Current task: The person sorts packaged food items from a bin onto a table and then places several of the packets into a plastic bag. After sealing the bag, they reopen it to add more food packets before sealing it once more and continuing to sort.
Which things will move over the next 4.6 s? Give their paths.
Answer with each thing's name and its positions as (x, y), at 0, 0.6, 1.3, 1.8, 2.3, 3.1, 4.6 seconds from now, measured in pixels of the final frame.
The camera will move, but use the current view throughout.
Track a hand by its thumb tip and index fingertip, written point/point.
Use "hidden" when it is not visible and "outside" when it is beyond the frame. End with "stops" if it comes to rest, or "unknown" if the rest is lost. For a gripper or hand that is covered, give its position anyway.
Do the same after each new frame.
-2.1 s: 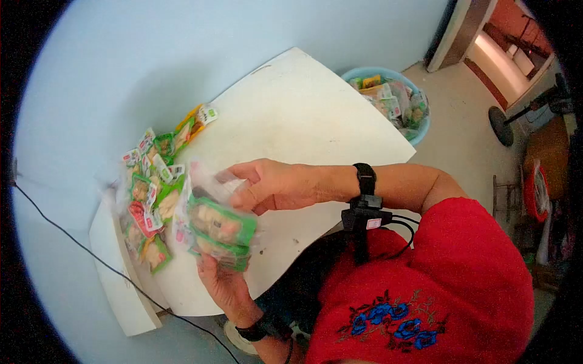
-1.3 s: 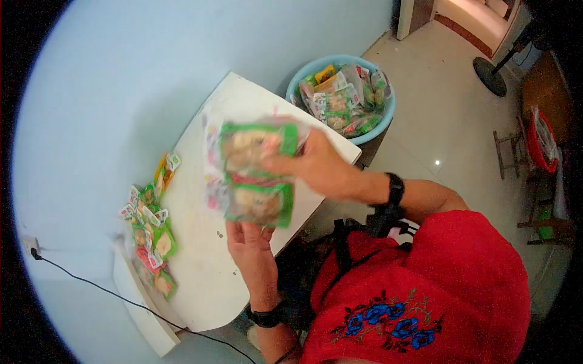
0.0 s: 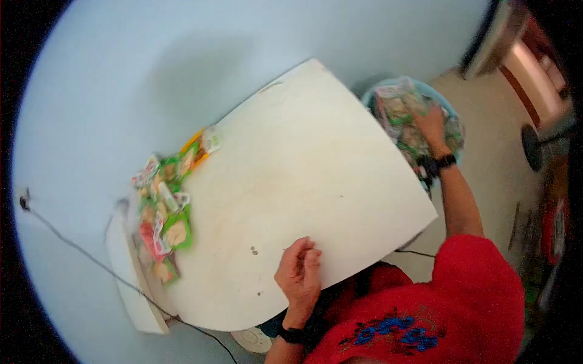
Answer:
clear bag filled with green snack packets: (399, 103) (394, 125) stops
clear zip bag with red seal line: hidden (130, 203) (130, 203) (130, 203) (127, 214) (107, 210) (197, 204)
left hand: (311, 251)/(307, 239) (311, 260)/(305, 246) (183, 236)/(193, 224) (190, 233)/(200, 223) (200, 243)/(210, 228) (165, 234)/(181, 220) (165, 243)/(165, 231)
right hand: (416, 115)/(428, 103) (411, 124)/(410, 108) (131, 244)/(141, 219) (115, 225)/(127, 216) (112, 215)/(119, 212) (94, 194)/(94, 198) (185, 178)/(190, 176)

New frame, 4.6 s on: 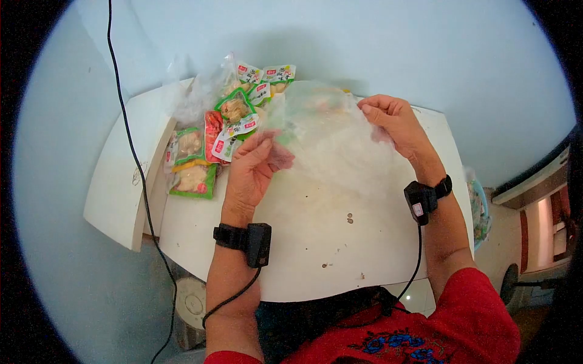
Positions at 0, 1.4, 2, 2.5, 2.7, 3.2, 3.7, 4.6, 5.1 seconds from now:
clear zip bag with red seal line: (328, 136) (324, 135) (336, 138) (276, 143) (190, 223) (267, 232) (238, 225) stops
left hand: (263, 143)/(275, 132) (268, 139)/(287, 137) (280, 148)/(288, 148) (207, 157)/(217, 156) (90, 280)/(90, 245) (319, 251)/(312, 237) (316, 214)/(302, 210) (303, 214)/(296, 214) (282, 214)/(278, 212)
right hand: (364, 105)/(359, 108) (380, 94)/(376, 105) (389, 90)/(381, 98) (363, 113)/(358, 105) (353, 120)/(346, 119) (327, 141)/(318, 181) (301, 189)/(301, 198) (304, 189)/(303, 194) (307, 181)/(306, 176)

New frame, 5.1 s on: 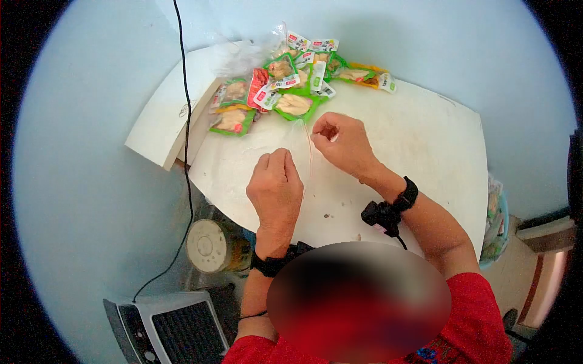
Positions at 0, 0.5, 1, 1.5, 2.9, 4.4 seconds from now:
clear zip bag with red seal line: (260, 159) (249, 165) (255, 167) (247, 163) (242, 167) (234, 173)
dark green snack packet: (282, 70) (282, 70) (282, 70) (282, 70) (290, 62) (242, 174)
left hand: (287, 157)/(284, 154) (287, 164)/(282, 149) (288, 183)/(289, 158) (285, 188)/(291, 165) (281, 184)/(273, 150) (286, 187)/(272, 152)
right hand: (316, 137)/(317, 134) (307, 168)/(287, 145) (305, 170)/(281, 145) (306, 163)/(290, 131) (296, 55)/(304, 58) (280, 183)/(274, 174)

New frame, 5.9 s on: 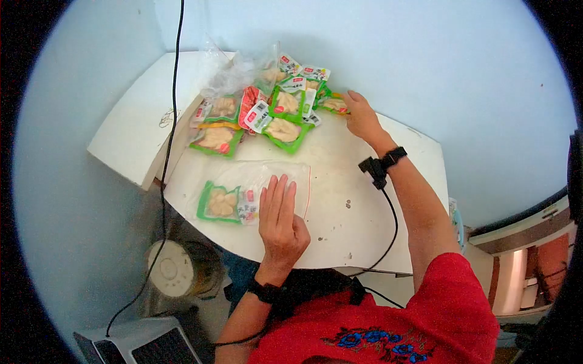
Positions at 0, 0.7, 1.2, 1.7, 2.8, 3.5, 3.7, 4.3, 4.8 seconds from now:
light green snack packet with red dot: (335, 105) (341, 165) (346, 168) (340, 194) (240, 174) (234, 173) stops
right hand: (348, 108)/(343, 99) (355, 186)/(353, 183) (348, 153)/(347, 135) (363, 191)/(351, 175) (267, 200)/(260, 189) (265, 177)/(256, 185) (278, 186)/(268, 189) (360, 115)/(369, 117) (361, 121)/(364, 116)

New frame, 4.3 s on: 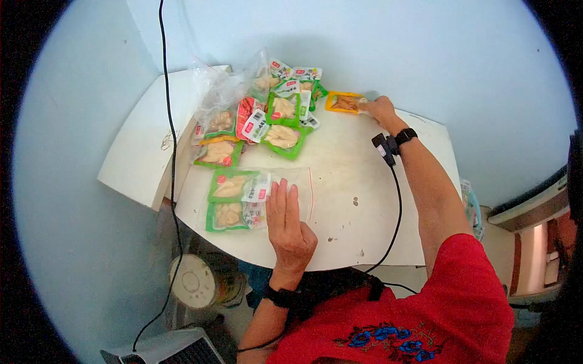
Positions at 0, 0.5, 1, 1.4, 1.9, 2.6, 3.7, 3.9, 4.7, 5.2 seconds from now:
clear zip bag with red seal line: (258, 198) (258, 199) (250, 204) (246, 207) (240, 208) (239, 213) (251, 209) (249, 208) (246, 208) (244, 208)
orange snack packet: (348, 103) (353, 110) (368, 131) (335, 194) (265, 200) (233, 215) stops
light green snack packet with barcode label: (276, 135) (276, 135) (276, 135) (276, 135) (276, 135) (276, 135) (276, 135) (270, 137) (334, 155) (334, 156)
light green snack packet with red dot: (284, 106) (284, 106) (284, 106) (284, 106) (284, 106) (284, 106) (284, 106) (284, 100) (316, 117) (340, 130)
left hand: (293, 221)/(291, 186) (291, 222)/(292, 185) (291, 225)/(289, 188) (294, 223)/(291, 189) (309, 226)/(290, 194) (313, 233)/(286, 198) (292, 221)/(293, 193) (292, 219)/(292, 192) (291, 222)/(293, 195) (288, 223)/(292, 197)
right hand: (359, 109)/(368, 109) (360, 115)/(363, 110) (378, 129)/(377, 124) (353, 185)/(344, 182) (299, 192)/(285, 188) (271, 225)/(264, 214) (274, 137)/(271, 110) (264, 148)/(265, 114) (311, 150)/(320, 132) (248, 133)/(259, 120)

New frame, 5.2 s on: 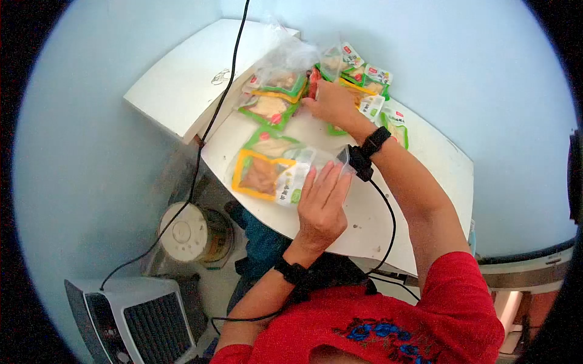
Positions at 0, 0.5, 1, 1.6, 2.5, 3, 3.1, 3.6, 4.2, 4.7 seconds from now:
clear zip bag with red seal line: (291, 169) (290, 171) (301, 173) (303, 175) (295, 174) (297, 174) (295, 173) (297, 170) (304, 174) (312, 180)
red snack packet: (314, 84) (346, 131) (380, 195) (397, 196) (338, 184) (328, 178) (318, 172) (292, 156) (289, 149) (304, 152)
left hand: (329, 198)/(346, 173) (331, 200)/(346, 175) (334, 200)/(350, 176) (335, 200)/(352, 172) (345, 201)/(356, 177) (347, 203)/(359, 177) (348, 203)/(358, 179) (347, 206)/(361, 184) (355, 209)/(362, 185) (345, 231)/(359, 209)
right hand: (307, 100)/(319, 92) (406, 147)/(402, 128) (397, 215)/(405, 191) (411, 202)/(413, 192) (375, 179)/(358, 175) (365, 178)/(351, 173) (351, 185)/(339, 176) (337, 185)/(330, 160) (318, 179)/(310, 168) (374, 172)/(379, 167)

